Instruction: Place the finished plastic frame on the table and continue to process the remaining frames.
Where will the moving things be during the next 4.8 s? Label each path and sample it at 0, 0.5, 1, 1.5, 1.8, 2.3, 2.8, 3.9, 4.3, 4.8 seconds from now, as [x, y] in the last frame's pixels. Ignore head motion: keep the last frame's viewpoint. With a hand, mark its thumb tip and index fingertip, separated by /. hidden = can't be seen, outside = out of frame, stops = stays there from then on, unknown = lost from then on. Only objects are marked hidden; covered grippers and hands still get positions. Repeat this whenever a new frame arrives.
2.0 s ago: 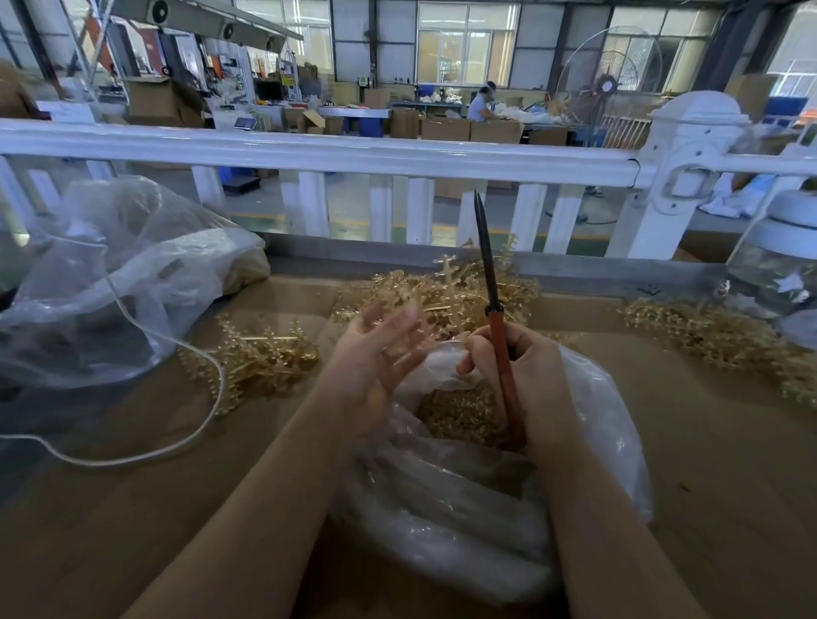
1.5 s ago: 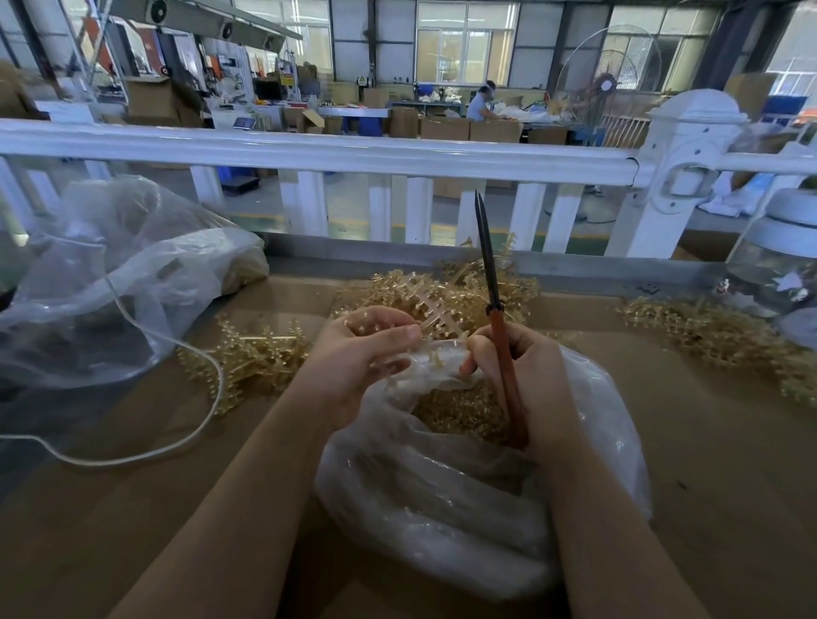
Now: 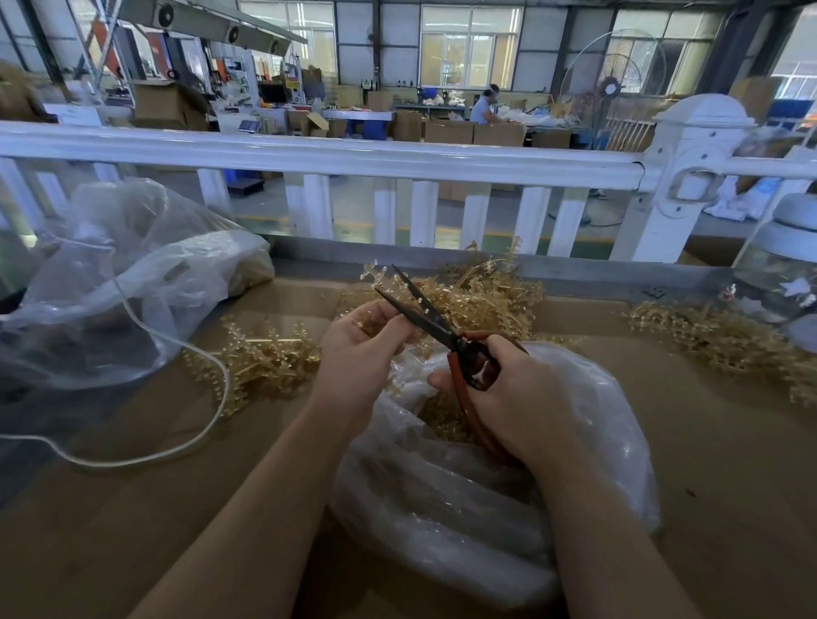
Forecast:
gold plastic branched frame: [403, 311] [403, 313] [404, 316] [407, 317] [405, 318] [410, 325] [401, 323] [405, 332] stops
left hand: [414, 318]/[422, 319] [417, 315]/[421, 318] [423, 325]/[425, 320] [415, 317]/[421, 315] [417, 320]/[423, 317] [432, 333]/[430, 329] [408, 318]/[415, 316] [420, 324]/[428, 314] [417, 324]/[427, 323] [414, 332]/[425, 329]
right hand: [433, 373]/[456, 357] [434, 372]/[464, 374] [433, 366]/[464, 360] [434, 367]/[466, 364] [434, 366]/[476, 376] [434, 366]/[478, 372] [436, 368]/[473, 371] [432, 372]/[478, 379] [432, 373]/[475, 377] [433, 375]/[480, 382]

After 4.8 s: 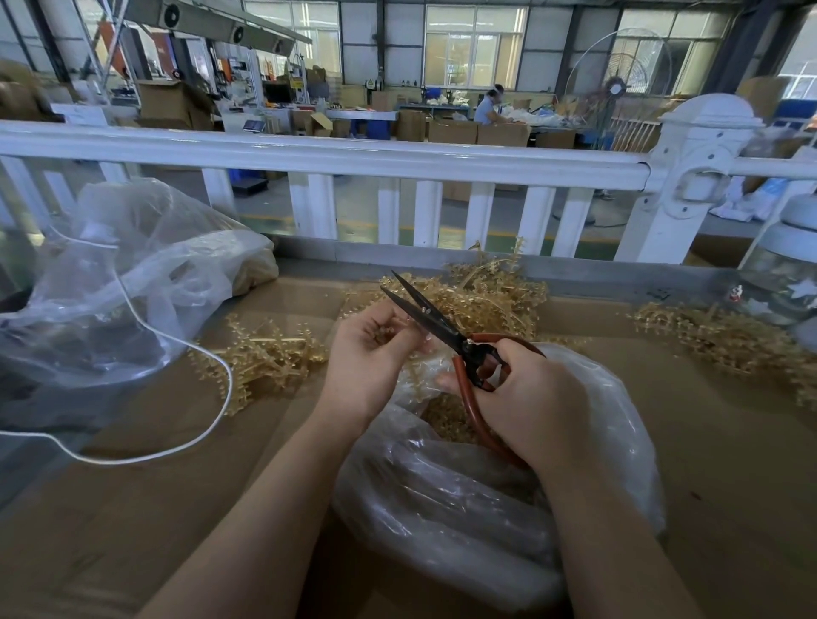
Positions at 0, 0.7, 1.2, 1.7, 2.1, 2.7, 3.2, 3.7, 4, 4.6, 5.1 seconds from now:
red-handled scissors: [468, 350] [468, 351] [469, 349] [468, 348] [477, 340] [525, 320] [550, 314] [535, 315] [526, 317] [467, 345] [465, 350]
gold plastic branched frame: [411, 334] [416, 342] [418, 342] [418, 342] [436, 353] [443, 347] [451, 327] [444, 333] [434, 332] [373, 316] [366, 312]
left hand: [418, 331]/[429, 329] [424, 338]/[435, 339] [423, 338]/[435, 338] [425, 333]/[433, 337] [435, 339]/[438, 339] [424, 316]/[431, 320] [469, 370]/[471, 366] [478, 379]/[474, 367] [469, 370]/[469, 363] [410, 325]/[406, 319] [412, 323]/[409, 316]
right hand: [436, 375]/[483, 382] [435, 375]/[477, 371] [437, 372]/[476, 373] [436, 369]/[477, 376] [451, 357]/[465, 370] [483, 339]/[485, 349] [510, 317]/[495, 345] [495, 326]/[481, 346] [484, 333]/[480, 346] [429, 375]/[460, 368] [429, 380]/[470, 374]

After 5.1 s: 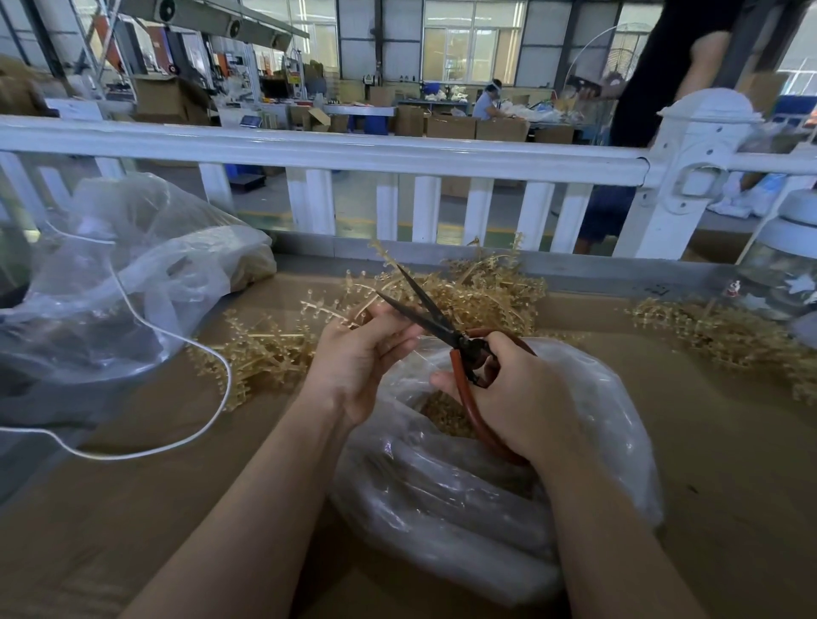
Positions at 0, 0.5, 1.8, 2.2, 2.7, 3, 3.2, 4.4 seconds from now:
left hand: [411, 317]/[408, 311] [407, 320]/[398, 304] [411, 333]/[407, 326] [408, 331]/[410, 318] [409, 331]/[405, 314] [410, 318]/[412, 319] [408, 314]/[413, 318] [410, 329]/[422, 326]

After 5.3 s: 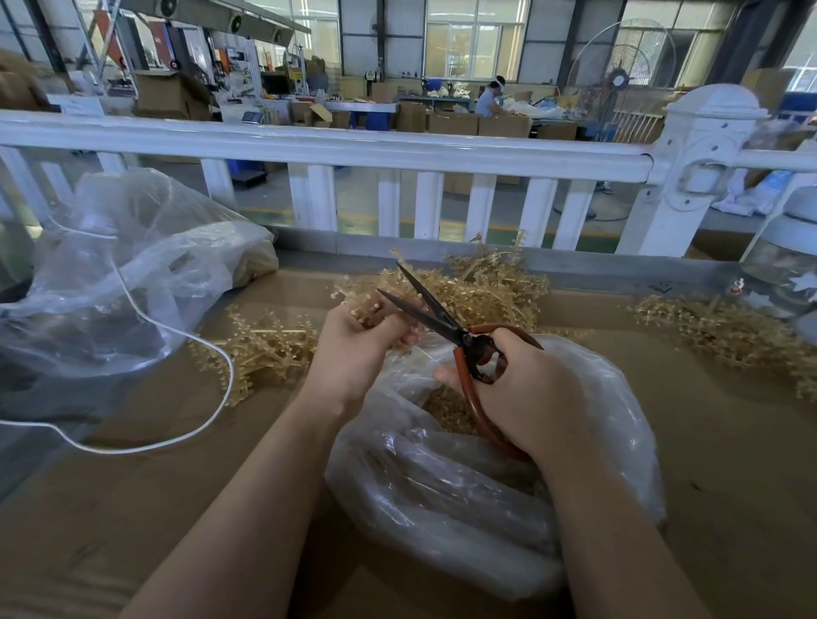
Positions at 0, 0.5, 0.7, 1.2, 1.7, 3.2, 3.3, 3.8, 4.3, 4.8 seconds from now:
red-handled scissors: [468, 341] [468, 341] [469, 340] [470, 340] [470, 341] [494, 320] [498, 317] [470, 336] stops
gold plastic branched frame: [380, 306] [384, 304] [384, 303] [383, 302] [384, 302] [448, 319] [443, 316] [411, 324] stops
left hand: [404, 321]/[419, 311] [404, 322]/[416, 320] [407, 323]/[417, 320] [412, 323]/[418, 322] [414, 310]/[420, 314] [448, 329]/[448, 333] [441, 325]/[439, 328] [417, 316]/[416, 321] stops
right hand: [437, 368]/[478, 367] [436, 362]/[480, 364] [436, 360]/[481, 367] [437, 360]/[490, 374] [437, 360]/[490, 377] [461, 336]/[469, 356] [464, 325]/[476, 350] [436, 360]/[473, 348] [436, 362]/[482, 358] [437, 362]/[482, 366]

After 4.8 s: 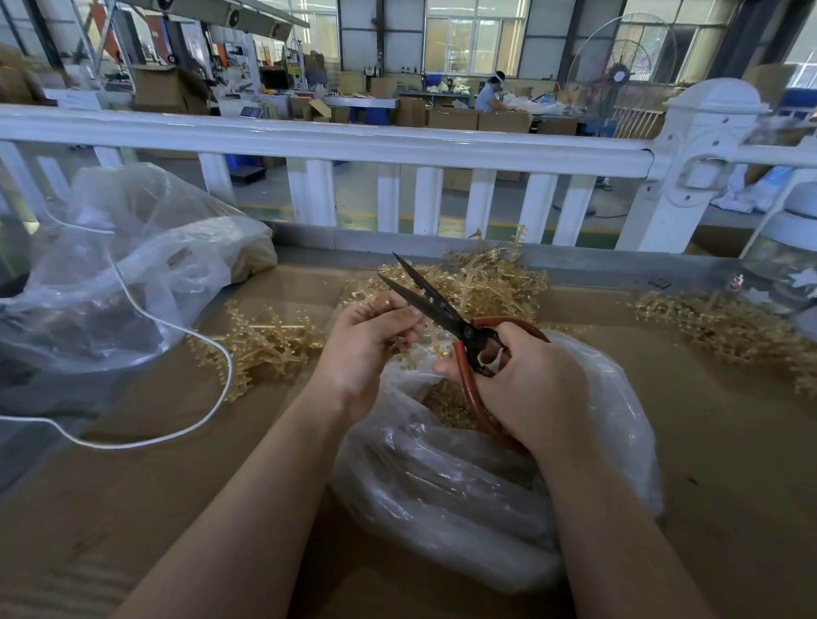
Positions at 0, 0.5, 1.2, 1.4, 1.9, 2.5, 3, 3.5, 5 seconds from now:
red-handled scissors: [468, 336] [469, 336] [469, 333] [469, 332] [468, 335] [466, 336] [467, 333] [481, 326] [494, 315]
gold plastic branched frame: [410, 322] [407, 321] [410, 320] [411, 321] [408, 324] [409, 326] [410, 326] [412, 322] [404, 289]
left hand: [418, 318]/[417, 319] [413, 302]/[421, 301] [418, 304]/[428, 307] [419, 304]/[429, 305] [411, 306]/[430, 303] [408, 311]/[429, 308] [408, 309]/[428, 304] [392, 298]/[397, 304] [414, 309]/[419, 309]
right hand: [435, 358]/[481, 362] [435, 359]/[479, 363] [434, 358]/[476, 362] [435, 357]/[480, 363] [434, 358]/[474, 360] [433, 361]/[475, 362] [436, 355]/[484, 364] [450, 338]/[466, 353] [453, 329]/[473, 340]

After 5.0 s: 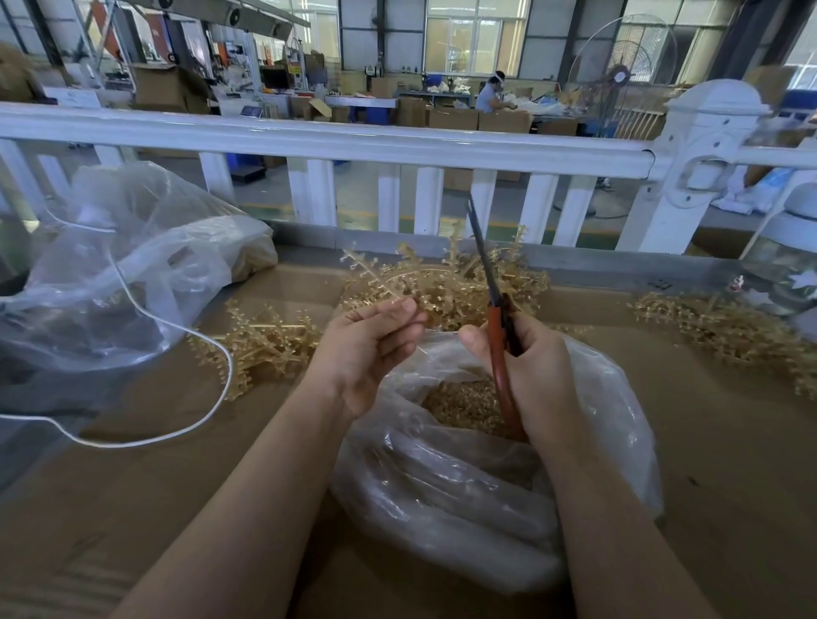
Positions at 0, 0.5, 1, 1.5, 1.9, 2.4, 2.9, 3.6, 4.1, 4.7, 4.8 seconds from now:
red-handled scissors: [497, 314] [462, 338] [465, 335] [464, 335] [466, 336] [462, 334] [468, 333] [485, 316] [463, 337] stops
gold plastic branched frame: [406, 288] [399, 279] [403, 279] [400, 280] [406, 284] [406, 284] [410, 294] [444, 311] [419, 294] stops
left hand: [416, 308]/[422, 308] [408, 307]/[410, 305] [418, 307]/[418, 305] [416, 308]/[414, 307] [422, 314]/[424, 312] [425, 314]/[424, 312] [429, 316]/[428, 311] [454, 329]/[450, 330] [415, 311]/[421, 315] [422, 307]/[428, 316] [426, 302]/[433, 313]
right hand: [455, 328]/[475, 339] [430, 362]/[463, 352] [430, 362]/[472, 360] [435, 365]/[475, 368] [438, 362]/[474, 359] [434, 363]/[469, 368] [434, 346]/[461, 368] [455, 336]/[460, 348] [431, 359]/[465, 350] [439, 359]/[480, 356] [437, 357]/[479, 357]

